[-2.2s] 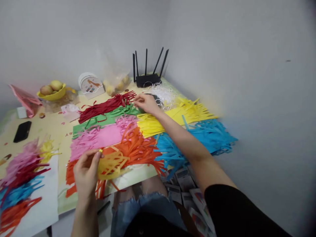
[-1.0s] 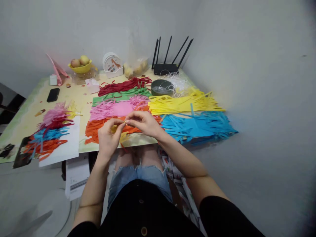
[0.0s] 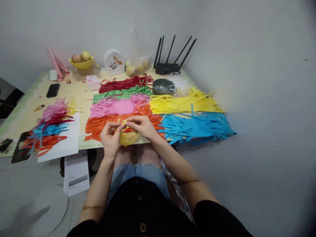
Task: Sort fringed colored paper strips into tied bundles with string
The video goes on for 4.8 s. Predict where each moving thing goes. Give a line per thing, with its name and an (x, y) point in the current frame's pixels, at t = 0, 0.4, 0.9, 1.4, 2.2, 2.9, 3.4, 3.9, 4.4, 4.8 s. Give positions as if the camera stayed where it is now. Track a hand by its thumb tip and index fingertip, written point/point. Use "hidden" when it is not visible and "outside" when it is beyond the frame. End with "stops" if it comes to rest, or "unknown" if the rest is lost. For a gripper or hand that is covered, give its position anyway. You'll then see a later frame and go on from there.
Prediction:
yellow fringed paper bundle: (128, 136) (130, 135) (128, 142) (48, 95) (63, 99) stops
green fringed paper sheet: (121, 94) (121, 94) (121, 94) (121, 94) (121, 94) (126, 92) (126, 92) (126, 92) (126, 92) (125, 89)
left hand: (124, 125)/(120, 126) (127, 125)/(124, 124) (118, 129)/(117, 127) (70, 94)/(68, 95) (125, 99)/(123, 102) (125, 97)/(125, 98) (125, 95)/(125, 96) (125, 95)/(124, 96) (124, 95)/(125, 96) (121, 89)/(122, 90)
right hand: (124, 123)/(123, 123) (125, 124)/(125, 126) (122, 119)/(122, 120) (133, 93)/(131, 93) (131, 95)/(130, 96) (132, 96)/(130, 95) (132, 95)/(130, 95) (132, 96)/(131, 96) (132, 95)/(131, 95) (126, 95)/(123, 96)

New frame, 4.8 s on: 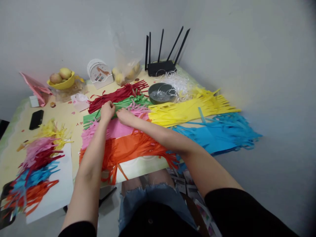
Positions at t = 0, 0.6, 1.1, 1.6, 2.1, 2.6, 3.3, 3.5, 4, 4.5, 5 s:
green fringed paper sheet: (118, 105) (75, 117) outside (108, 155) (128, 172) (133, 198) (129, 183) (126, 186) (128, 199) (128, 194) (127, 190)
right hand: (120, 115)/(117, 115) (116, 111)/(117, 107) (124, 98)/(123, 102) (122, 153)/(120, 153) (159, 176)/(147, 169) (175, 203)/(159, 199) (152, 191)/(162, 187) (157, 212)/(153, 187) (162, 222)/(159, 202) (152, 209)/(150, 193) (157, 204)/(150, 207)

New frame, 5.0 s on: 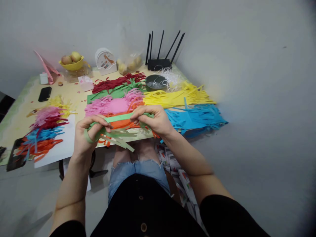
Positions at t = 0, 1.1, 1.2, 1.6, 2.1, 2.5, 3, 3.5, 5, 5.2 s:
green fringed paper sheet: (119, 118) (121, 120) (120, 120) (118, 128) (127, 127) (129, 123) (136, 130) (130, 121) (125, 126) (123, 124)
left hand: (105, 124)/(105, 126) (110, 124)/(110, 122) (110, 124)/(109, 124) (103, 144)/(109, 136) (129, 127)/(130, 126) (128, 125)/(128, 128) (124, 122)/(125, 120) (122, 112)/(125, 110) (121, 109)/(118, 110) (121, 105)/(119, 105)
right hand: (136, 118)/(132, 120) (132, 121)/(128, 119) (132, 122)/(129, 120) (137, 124)/(131, 127) (136, 128)/(130, 130) (139, 127)/(133, 128) (127, 124)/(127, 127) (126, 109)/(124, 111) (152, 81)/(153, 81) (147, 80)/(146, 79)

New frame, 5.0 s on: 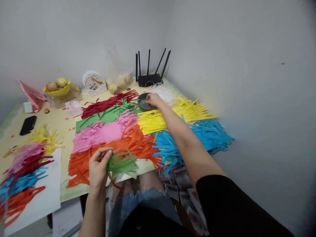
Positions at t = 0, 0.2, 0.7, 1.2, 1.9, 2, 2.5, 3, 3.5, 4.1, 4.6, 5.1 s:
green fringed paper sheet: (121, 162) (118, 160) (121, 160) (122, 169) (122, 175) (122, 175) (120, 175) (50, 153) (31, 140) stops
green fringed paper sheet: hidden hidden hidden (107, 119) (107, 119) (107, 119) (107, 119) (107, 119) (107, 119) (109, 113) (100, 108) (70, 122)
left hand: (112, 152)/(109, 150) (112, 146)/(109, 145) (117, 156)/(115, 154) (116, 170)/(117, 167) (112, 179)/(108, 170) (110, 179)/(107, 172) (106, 179)/(104, 168) (33, 154)/(32, 150) (83, 125)/(87, 123) (106, 116)/(108, 116) (84, 110)/(87, 109) unknown
right hand: (146, 102)/(146, 101) (140, 105)/(139, 104) (119, 158)/(120, 149) (116, 175)/(119, 163) (108, 182)/(111, 171) (108, 182)/(109, 173) (107, 172)/(110, 171) (112, 152)/(111, 149) (116, 120)/(114, 121) (110, 121)/(109, 120) (108, 114)/(110, 112) (114, 105)/(113, 107)

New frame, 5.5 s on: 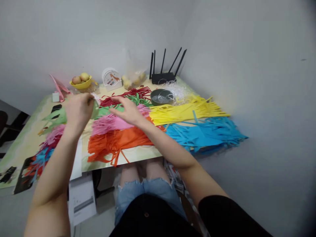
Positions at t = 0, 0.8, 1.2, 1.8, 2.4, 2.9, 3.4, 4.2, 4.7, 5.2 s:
green fringed paper sheet: (58, 117) (129, 133) (134, 141) (133, 140) (135, 145) (134, 144) (135, 144) (135, 144) (135, 144) (135, 151)
left hand: (92, 100)/(93, 98) (115, 133)/(114, 130) (107, 145)/(111, 146) (123, 147)/(118, 136) (116, 148)/(115, 145) (119, 149)/(114, 151) (120, 148)/(115, 143) (123, 148)/(116, 154) (124, 149)/(122, 144) (123, 154)/(120, 156)
right hand: (112, 108)/(113, 100) (145, 128)/(142, 125) (157, 138)/(146, 139) (150, 136)/(143, 129) (153, 139)/(150, 140) (150, 140)/(150, 139) (150, 141)/(149, 139) (147, 142)/(145, 138) (147, 144)/(143, 141) (150, 151)/(145, 153)

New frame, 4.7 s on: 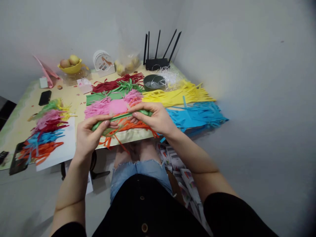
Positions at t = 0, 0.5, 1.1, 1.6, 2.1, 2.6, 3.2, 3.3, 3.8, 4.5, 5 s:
green fringed paper sheet: (121, 117) (121, 123) (134, 122) (132, 122) (119, 110) (130, 121) (129, 115) (129, 118) (126, 134) (117, 145) (79, 121)
left hand: (111, 122)/(110, 119) (110, 126)/(107, 129) (120, 121)/(124, 121) (121, 117)/(123, 114) (106, 106)/(107, 108) (122, 108)/(119, 112) (122, 105)/(121, 106) (122, 108)/(120, 109) (118, 123)/(116, 123) (114, 136)/(113, 137) (71, 110)/(70, 107)
right hand: (131, 115)/(129, 114) (135, 123)/(131, 125) (134, 121)/(128, 119) (127, 116)/(124, 118) (132, 92)/(130, 93) (145, 83)/(147, 81) (124, 102)/(124, 104) (123, 105)/(123, 107) (118, 121)/(119, 120) (115, 131)/(117, 135) (124, 121)/(121, 121)

